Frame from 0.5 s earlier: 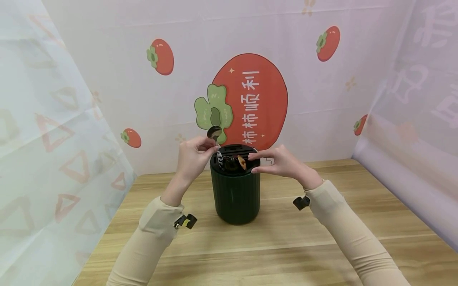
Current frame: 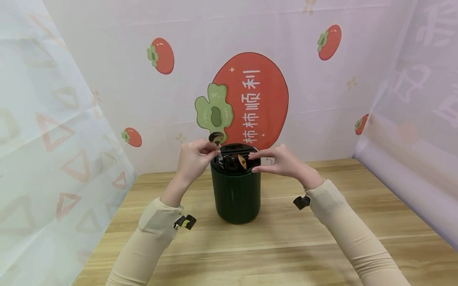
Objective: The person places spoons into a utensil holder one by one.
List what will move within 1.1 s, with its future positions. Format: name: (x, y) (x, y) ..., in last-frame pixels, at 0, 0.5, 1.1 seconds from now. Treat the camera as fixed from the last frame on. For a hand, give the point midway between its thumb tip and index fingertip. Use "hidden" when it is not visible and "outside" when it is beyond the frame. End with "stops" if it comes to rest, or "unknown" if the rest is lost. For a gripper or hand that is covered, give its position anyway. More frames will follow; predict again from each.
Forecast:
metal spoon with black-and-white patterned handle: (219, 151) (220, 151) (221, 160)

